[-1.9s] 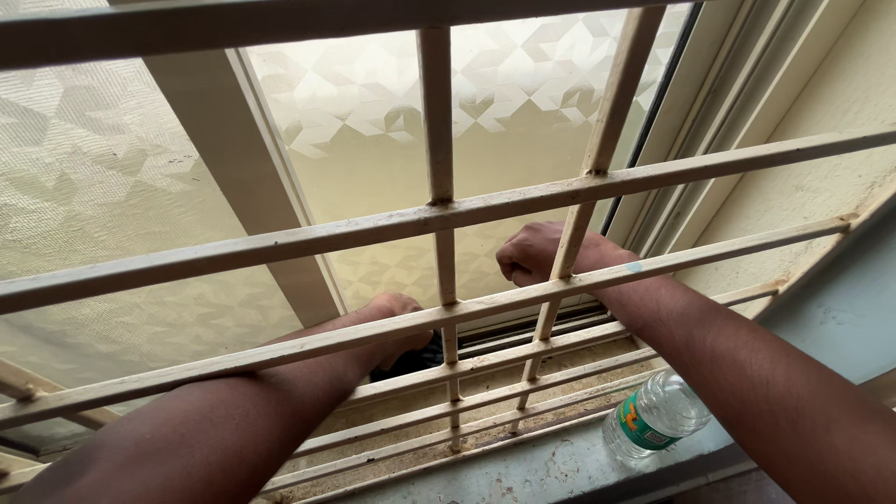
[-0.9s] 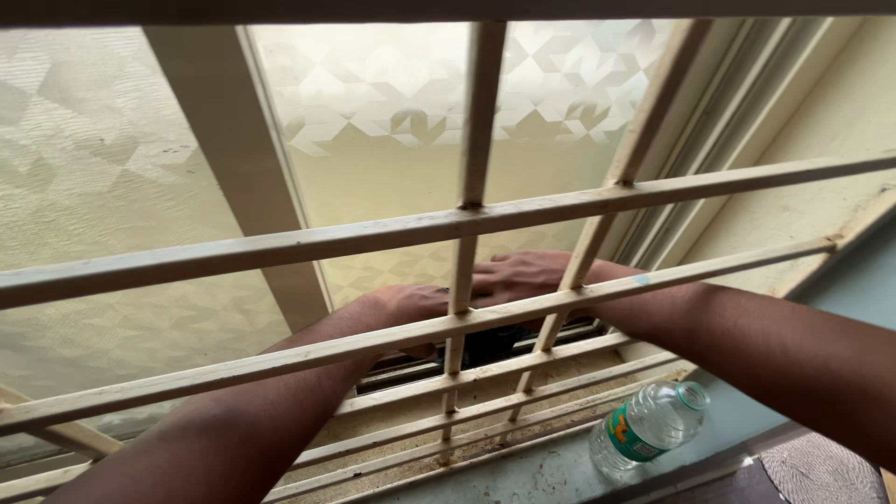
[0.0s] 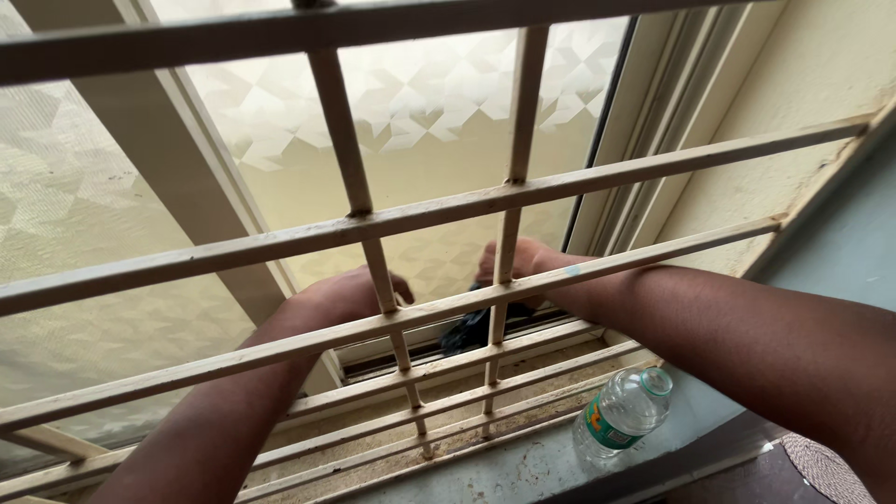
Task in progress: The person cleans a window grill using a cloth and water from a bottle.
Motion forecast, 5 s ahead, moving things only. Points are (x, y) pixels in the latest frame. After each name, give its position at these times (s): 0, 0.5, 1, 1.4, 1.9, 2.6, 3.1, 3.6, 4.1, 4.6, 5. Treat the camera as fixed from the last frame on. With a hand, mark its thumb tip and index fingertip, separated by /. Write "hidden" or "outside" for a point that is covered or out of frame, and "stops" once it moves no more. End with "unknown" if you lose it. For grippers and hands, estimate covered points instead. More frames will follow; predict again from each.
black cloth: (479, 328) (534, 312) (513, 318) (496, 273) (529, 260) (541, 316) (561, 264) (585, 359) outside (505, 468) (494, 444)
clear plastic water bottle with green label: (617, 419) (617, 419) (617, 419) (617, 419) (617, 419) (617, 419) (617, 419) (617, 419) (617, 419) (611, 369) (609, 371)
left hand: (399, 309)/(408, 303) (387, 313)/(394, 307) (385, 308)/(390, 305) (404, 336)/(402, 321) (362, 427)/(351, 405) (533, 395)/(493, 352) (569, 323)/(533, 309) (566, 335)/(562, 322) (464, 497)/(449, 478) (497, 449)/(461, 440) (524, 422)/(461, 404)
right hand: (497, 287)/(484, 277) (517, 285)/(513, 291) (501, 252)/(478, 265) (528, 253)/(519, 251) (540, 269)/(525, 247) (539, 306)/(536, 274) (563, 280)/(562, 225) (614, 377)/(612, 305) (701, 415)/(706, 364) (622, 394)/(655, 329) (620, 401)/(656, 336)

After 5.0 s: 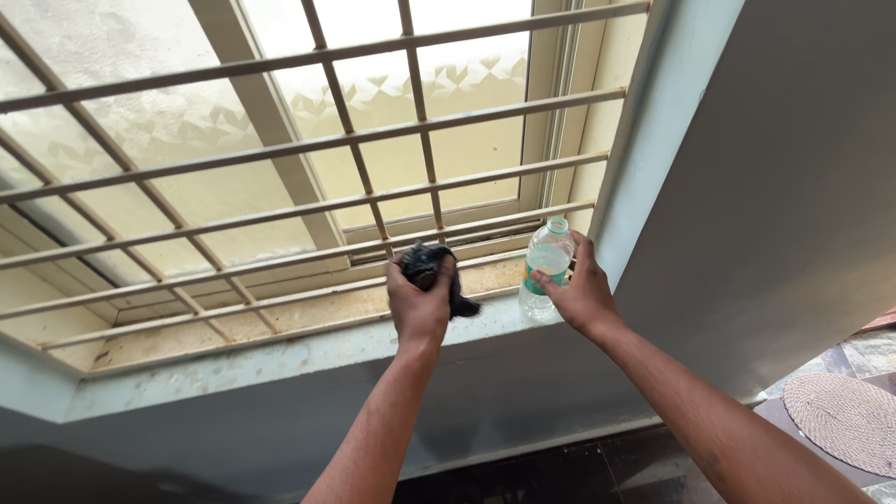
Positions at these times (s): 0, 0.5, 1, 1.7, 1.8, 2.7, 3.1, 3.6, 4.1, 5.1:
black cloth: (433, 276) (455, 222) (442, 233) (418, 272) (427, 283) (470, 320) (470, 323) (469, 323) (469, 325) (474, 317)
clear plastic water bottle with green label: (546, 267) (544, 274) (548, 276) (539, 282) (531, 279) (520, 286) (515, 289) (507, 290) (500, 287) (510, 272)
left hand: (450, 260)/(416, 253) (461, 196)/(440, 180) (451, 209)/(436, 203) (415, 245)/(402, 245) (417, 250)/(410, 255) (453, 287)/(458, 285) (457, 287)/(462, 283) (457, 291)/(465, 291) stops
right hand: (535, 274)/(571, 232) (535, 280)/(566, 238) (536, 284)/(572, 243) (523, 290)/(551, 253) (516, 297)/(541, 248) (540, 307)/(510, 258) (542, 310)/(511, 262) (538, 310)/(508, 264) (536, 306)/(502, 261) (541, 320)/(569, 273)

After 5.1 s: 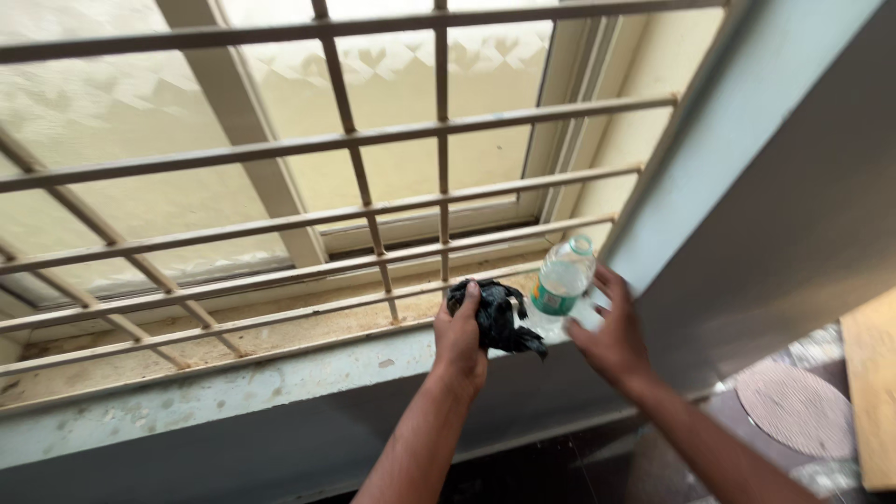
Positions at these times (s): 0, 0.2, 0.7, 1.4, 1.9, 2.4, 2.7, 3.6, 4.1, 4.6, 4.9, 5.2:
black cloth: (494, 316) (494, 299) outside hidden hidden hidden hidden hidden hidden hidden hidden hidden
left hand: (470, 288)/(478, 288) (464, 266)/(470, 264) outside unknown
right hand: (567, 318)/(596, 267) (560, 317)/(561, 285) (444, 66)/outside unknown

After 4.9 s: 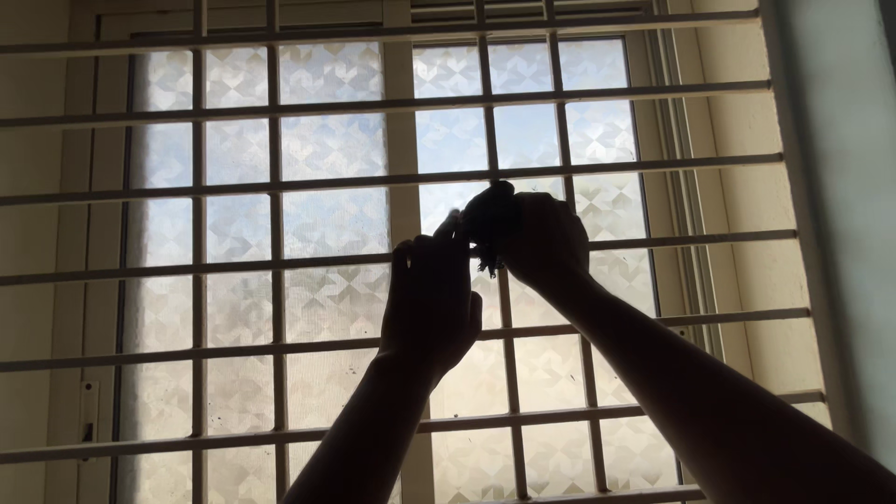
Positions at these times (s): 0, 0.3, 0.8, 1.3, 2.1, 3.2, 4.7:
black cloth: (489, 220) (517, 222) (485, 258) (591, 286) (551, 310) (481, 360) (523, 363)
left hand: (451, 290)/(452, 219) (432, 267)/(454, 222) (445, 241)/(456, 218) (456, 252)/(451, 219) (454, 286)/(441, 228) (507, 351)/(469, 355) (547, 351)/(499, 338)
right hand: (483, 215)/(503, 239) (526, 217)/(518, 221) (464, 253)/(462, 251) (573, 270)/(573, 278) (560, 296)/(552, 271) (546, 316)/(552, 265) (568, 305)/(554, 284)

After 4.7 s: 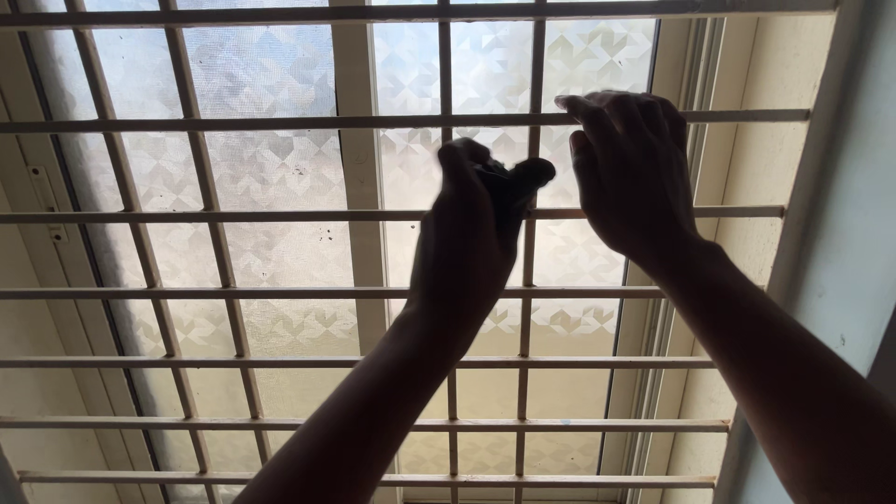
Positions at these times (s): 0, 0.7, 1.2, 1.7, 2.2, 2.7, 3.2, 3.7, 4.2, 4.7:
black cloth: (507, 189) (541, 143) (408, 300) (453, 228) (468, 243) (506, 269) (618, 246) (549, 259) (553, 259) (550, 236)
left hand: (537, 178)/(485, 158) (568, 127)/(527, 130) (446, 286)/(395, 261) (482, 225)/(438, 217) (489, 239)/(471, 235) (533, 287)/(492, 212) (486, 205)/(456, 166) (500, 229)/(455, 198) stops
right hand: (581, 130)/(569, 100) (592, 123)/(579, 108) (584, 150)/(584, 103) (574, 200)/(577, 195) (577, 208)/(579, 214) (557, 290)/(563, 245) (602, 259)/(649, 229) (558, 256)/(566, 238) (540, 262)/(557, 235) (549, 242)/(550, 223)

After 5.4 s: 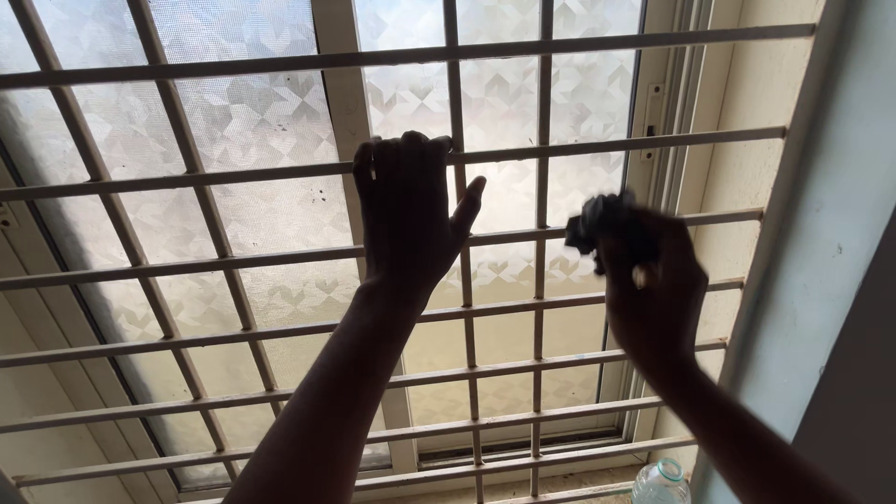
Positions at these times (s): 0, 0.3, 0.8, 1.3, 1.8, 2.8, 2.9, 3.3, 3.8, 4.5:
black cloth: (610, 230) (539, 260) (526, 282) (529, 264) (465, 270) (437, 400) (417, 357) (447, 324) (460, 346) (461, 336)
left hand: (482, 183)/(442, 143) (485, 263)/(453, 204) (461, 253)/(448, 221) (448, 253)/(452, 224) (435, 250)/(453, 217) (407, 382)/(438, 365) (393, 350)/(401, 336) (456, 323)/(438, 306) (479, 341)/(454, 327) (474, 331)/(463, 322)
right hand: (592, 238)/(607, 214) (543, 276)/(547, 253) (531, 297)/(527, 273) (547, 281)/(541, 259) (470, 292)/(454, 266) (478, 441)/(468, 395) (497, 366)/(491, 319) (504, 305)/(473, 294) (511, 304)/(475, 294) (517, 311)/(480, 294)

